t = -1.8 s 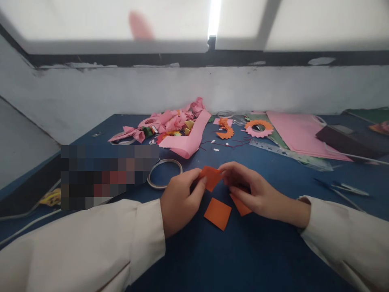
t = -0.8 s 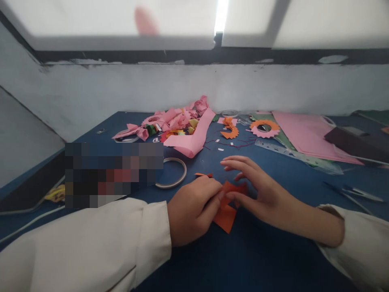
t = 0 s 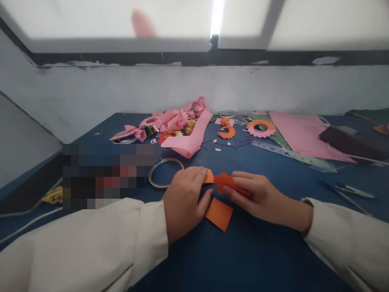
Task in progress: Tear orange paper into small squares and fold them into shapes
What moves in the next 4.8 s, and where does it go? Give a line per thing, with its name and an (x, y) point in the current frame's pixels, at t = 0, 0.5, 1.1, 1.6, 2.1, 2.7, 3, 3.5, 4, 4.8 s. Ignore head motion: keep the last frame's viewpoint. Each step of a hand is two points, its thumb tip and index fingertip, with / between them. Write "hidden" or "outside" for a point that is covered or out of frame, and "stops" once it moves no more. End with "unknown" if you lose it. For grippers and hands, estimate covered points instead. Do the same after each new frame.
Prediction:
stack of orange paper squares: (229, 183) (228, 180) (232, 174) (228, 188) (226, 183) (222, 178) (222, 184) (226, 185) (226, 196) (235, 173)
thin tape roll: (166, 173) (166, 173) (166, 173) (166, 173) (166, 173) (166, 173) (166, 173) (166, 173) (166, 173) (181, 168)
left hand: (208, 188)/(211, 172) (204, 180)/(208, 175) (206, 172)/(208, 176) (218, 193)/(225, 199) (209, 180)/(216, 177) (212, 179)/(211, 186) (217, 185)/(214, 190) (213, 192)/(213, 193) (208, 197)/(215, 193) (196, 178)/(192, 185)
right hand: (228, 192)/(232, 200) (228, 186)/(232, 195) (229, 181)/(220, 182) (228, 199)/(224, 200) (239, 188)/(230, 154) (229, 183)/(232, 182) (222, 193)/(222, 175) (218, 197)/(227, 178) (215, 204)/(227, 197) (229, 188)/(230, 174)

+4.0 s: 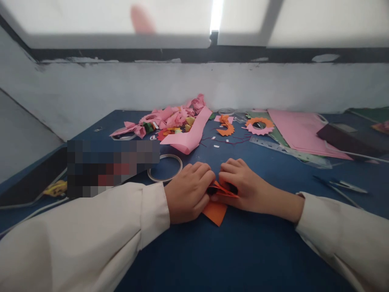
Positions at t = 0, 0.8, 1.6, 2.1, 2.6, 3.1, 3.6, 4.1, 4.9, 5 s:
orange paper square: (215, 212) (215, 212) (215, 212) (213, 210) (215, 200) (216, 186) (218, 189) (216, 188) (216, 192) (218, 191)
stack of orange paper squares: (222, 190) (231, 167) stops
thin tape roll: (165, 168) (179, 162) (228, 154) stops
left hand: (205, 191)/(212, 187) (193, 172)/(190, 179) (209, 187)/(215, 186) (205, 184)/(210, 186) (205, 182)/(213, 183) (220, 187)/(213, 191) (221, 183)/(216, 189) (219, 181)/(219, 187) (221, 187)/(224, 192) (221, 189)/(225, 194)
right hand: (212, 197)/(224, 191) (225, 182)/(228, 169) (242, 168)/(233, 162) (214, 239)/(218, 205) (219, 208)/(222, 207) (219, 196)/(213, 188) (221, 188)/(219, 200) (219, 188)/(217, 198) (216, 198)/(217, 201) (216, 199)/(219, 202)

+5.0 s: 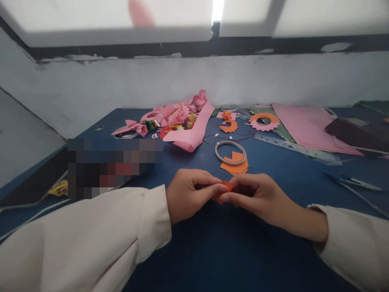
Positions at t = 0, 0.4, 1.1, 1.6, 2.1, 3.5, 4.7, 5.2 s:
left hand: (226, 188)/(230, 193) (221, 183)/(222, 193) (221, 184)/(222, 196) (221, 186)/(222, 198) (224, 187)/(221, 200) (224, 191)/(216, 208) (229, 204)/(221, 214) (231, 204)/(223, 215)
right hand: (221, 198)/(224, 202) (225, 188)/(226, 199) (226, 188)/(224, 194) (226, 191)/(231, 202) (228, 190)/(231, 205) (229, 194)/(234, 206) (226, 212)/(229, 208) (227, 216)/(230, 210)

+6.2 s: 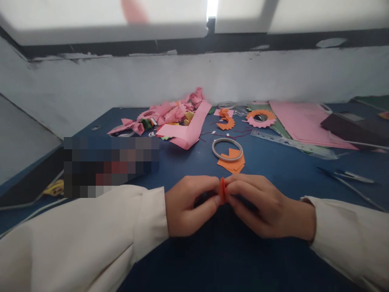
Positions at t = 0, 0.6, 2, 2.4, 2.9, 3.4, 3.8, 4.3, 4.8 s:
orange paper square: (223, 191) (230, 198) (225, 191) (225, 191) (226, 196) (226, 195) stops
left hand: (222, 201)/(222, 209) (221, 197)/(221, 201) (220, 195)/(214, 208) (223, 196)/(216, 210) (224, 190)/(215, 211) (224, 189)/(216, 208) (226, 193)/(218, 208) (226, 194)/(219, 207) (223, 193)/(216, 208)
right hand: (233, 201)/(228, 205) (236, 193)/(238, 199) (225, 203)/(236, 206) (226, 202)/(236, 205) (229, 196)/(236, 206) (229, 194)/(237, 203) (227, 191)/(235, 202) (226, 192)/(233, 201) (228, 190)/(231, 200)

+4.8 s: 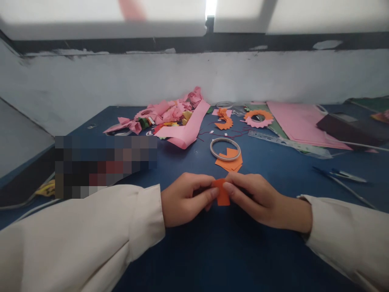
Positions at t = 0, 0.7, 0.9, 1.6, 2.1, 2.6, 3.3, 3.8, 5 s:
orange paper square: (222, 192) (220, 193) (221, 193) (220, 194) (220, 196) (219, 189) (222, 193) (220, 195) (217, 181)
left hand: (220, 192)/(213, 208) (220, 190)/(214, 207) (221, 191)/(216, 206) (221, 193)/(217, 206) (219, 194)/(214, 210) (217, 189)/(213, 204) (219, 191)/(213, 206) (218, 194)/(212, 209) (215, 183)/(213, 190)
right hand: (225, 189)/(228, 199) (222, 191)/(226, 197) (223, 191)/(226, 198) (222, 192)/(225, 197) (223, 191)/(228, 202) (221, 194)/(224, 200) (225, 192)/(234, 208) (229, 188)/(246, 204) (227, 187)/(231, 195)

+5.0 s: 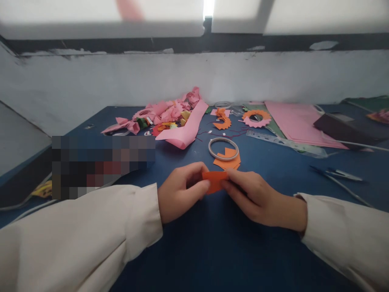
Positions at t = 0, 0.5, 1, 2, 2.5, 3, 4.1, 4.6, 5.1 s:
left hand: (213, 183)/(211, 190) (212, 176)/(212, 193) (215, 180)/(222, 186) (216, 184)/(221, 192) (216, 186)/(222, 191) (214, 185)/(220, 195) (218, 184)/(219, 182) (219, 183)/(224, 182) (214, 175)/(219, 185)
right hand: (225, 186)/(229, 195) (217, 203)/(217, 192) (227, 191)/(217, 190) (223, 185)/(221, 184) (222, 183)/(222, 181) (222, 182)/(222, 179) (225, 181)/(226, 186) stops

